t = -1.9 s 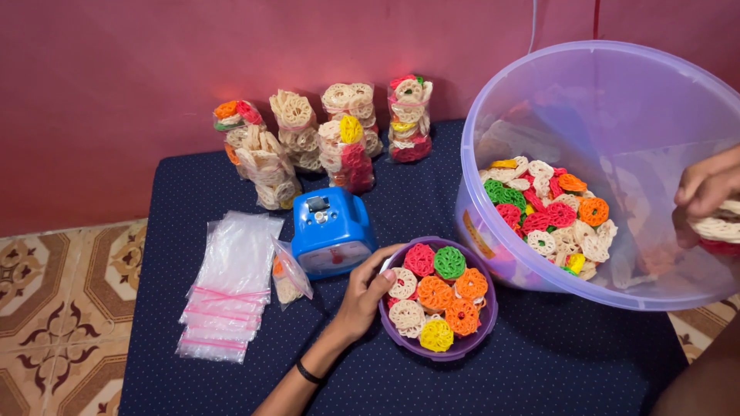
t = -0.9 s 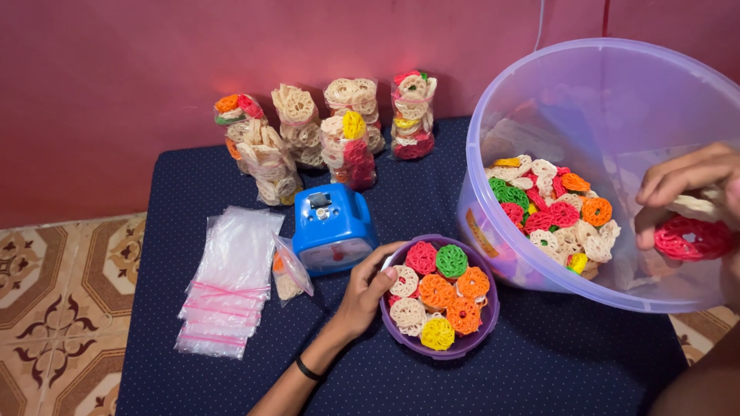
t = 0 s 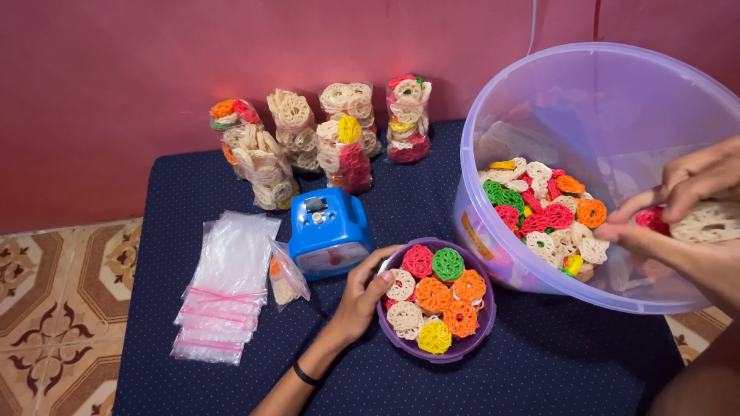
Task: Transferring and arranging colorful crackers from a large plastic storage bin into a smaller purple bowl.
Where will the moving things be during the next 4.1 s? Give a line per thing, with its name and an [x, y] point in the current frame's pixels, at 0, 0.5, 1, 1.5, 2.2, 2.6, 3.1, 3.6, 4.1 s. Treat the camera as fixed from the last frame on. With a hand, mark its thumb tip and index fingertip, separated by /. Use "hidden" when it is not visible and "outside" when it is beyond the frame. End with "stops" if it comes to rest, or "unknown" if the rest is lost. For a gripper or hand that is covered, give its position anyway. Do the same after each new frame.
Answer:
cream round cracker: [705, 224] [698, 205] [711, 230] [671, 230] [644, 223] [677, 222] [697, 191] [673, 240] [717, 231]
red round cracker: [654, 221] [710, 230] [653, 226] [640, 251] [644, 249] [669, 247] [655, 200] [636, 250] [667, 244]
right hand: [604, 238]/[619, 231] [640, 196]/[623, 212] [598, 231]/[650, 243] [591, 306]/[624, 221] [642, 214]/[619, 193] [603, 280]/[606, 195] [628, 216]/[645, 162] [639, 263]/[600, 211] [656, 250]/[614, 228]

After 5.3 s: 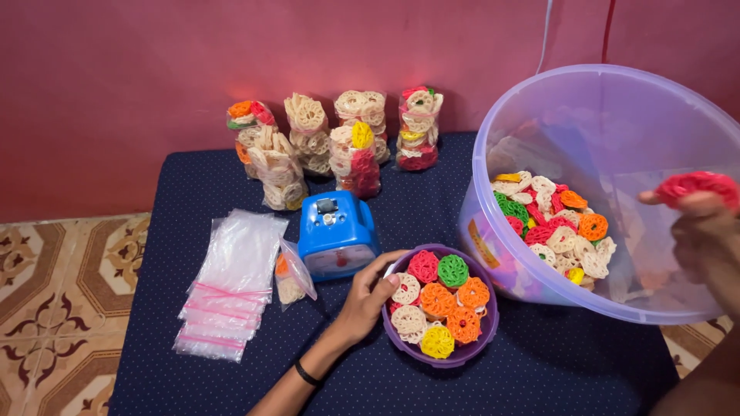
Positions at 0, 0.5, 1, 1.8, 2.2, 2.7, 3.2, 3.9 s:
cream round cracker: hidden hidden hidden [491, 330] [469, 331] [477, 327] [425, 294] [430, 301]

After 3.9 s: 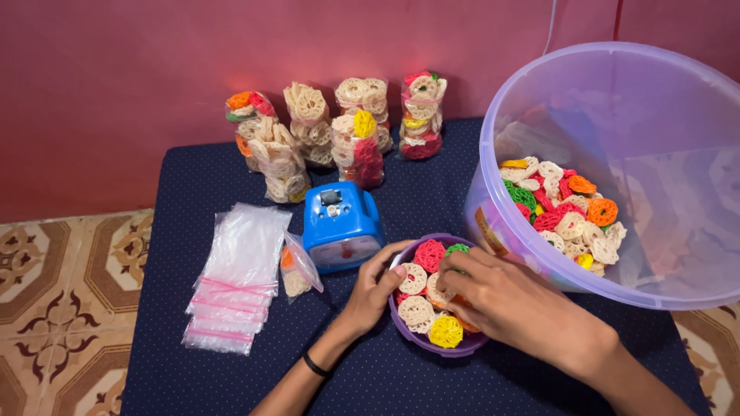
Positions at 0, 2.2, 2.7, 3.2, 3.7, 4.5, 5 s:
handful of colorful crackers: hidden hidden hidden hidden hidden [562, 162] [686, 175]
right hand: [442, 304]/[450, 297] [621, 210]/[612, 177] [556, 202]/[519, 154] [536, 204]/[510, 154] [535, 226]/[504, 205] [547, 193]/[531, 176] [652, 187]/[649, 155]

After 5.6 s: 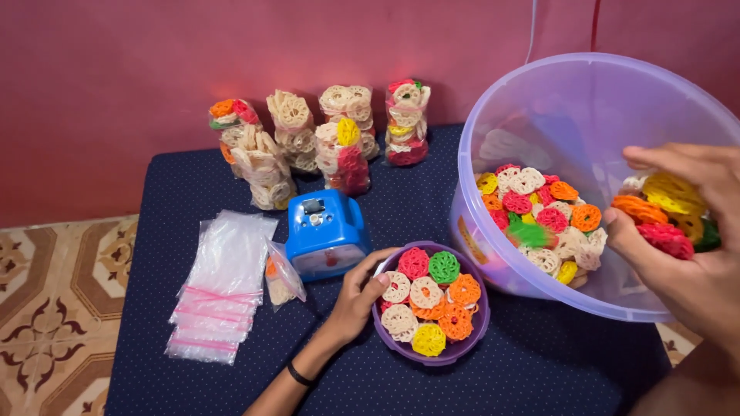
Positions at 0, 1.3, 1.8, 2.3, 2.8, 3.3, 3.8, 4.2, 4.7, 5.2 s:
yellow round cracker: [673, 193] [664, 186] [649, 190] [655, 198] [685, 181] [702, 165] [706, 158] [700, 167] [692, 182] [652, 198]
handful of colorful crackers: [661, 222] [679, 227] [671, 234] [678, 245] [668, 247] [681, 233] [674, 229] [668, 222] [680, 221] [685, 227]
green round cracker: hidden hidden hidden [661, 286] [679, 289] [687, 277] [682, 274] [600, 279] [549, 254] [549, 254]
right hand: [613, 208]/[637, 153] [623, 210]/[666, 172] [640, 205]/[648, 176] [639, 208]/[636, 187] [684, 188]/[683, 167] [707, 179]/[700, 154] [711, 171]/[703, 150] [675, 178]/[693, 153] [649, 196]/[670, 161] [623, 214]/[629, 179]

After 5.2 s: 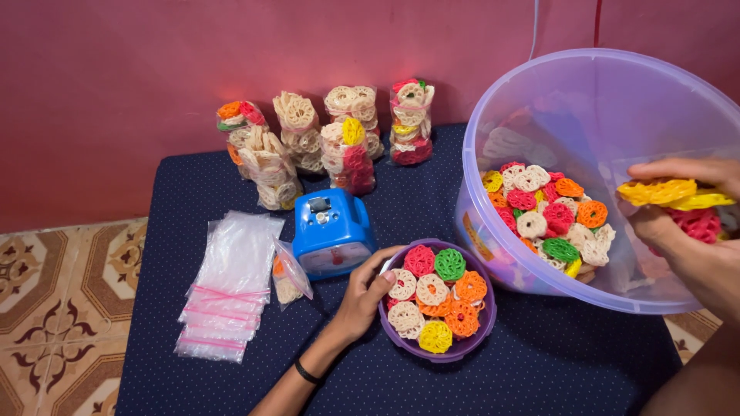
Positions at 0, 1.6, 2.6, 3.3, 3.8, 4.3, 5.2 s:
yellow round cracker: [659, 191] [658, 242] [684, 208] [686, 237] [688, 236] [719, 239] [671, 260]
handful of colorful crackers: [694, 220] [679, 256] [658, 239] [674, 230] [700, 214] hidden hidden
right hand: [630, 208]/[636, 173] [603, 224]/[636, 233] [634, 290]/[666, 187] [619, 226]/[632, 188] [653, 222]/[683, 146] [688, 225]/[698, 151] [668, 233]/[620, 241]

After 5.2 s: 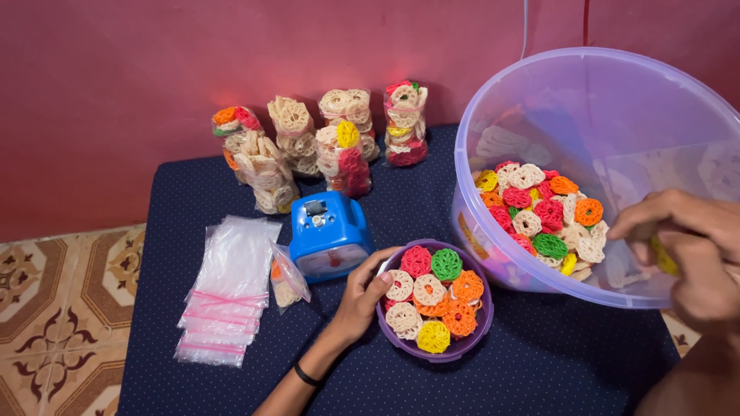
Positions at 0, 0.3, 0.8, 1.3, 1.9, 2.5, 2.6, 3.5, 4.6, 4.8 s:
yellow round cracker: [665, 254] [702, 210] [659, 195] [590, 220] [462, 289] [456, 285] [455, 285] [457, 282] hidden hidden
right hand: [662, 227]/[615, 236] [661, 251]/[711, 208] [644, 192]/[659, 180] [618, 242]/[610, 209] [495, 299]/[461, 279] [492, 303]/[458, 299] [492, 304]/[454, 299] [500, 309]/[451, 298] [448, 307]/[455, 305] [448, 313]/[440, 297]

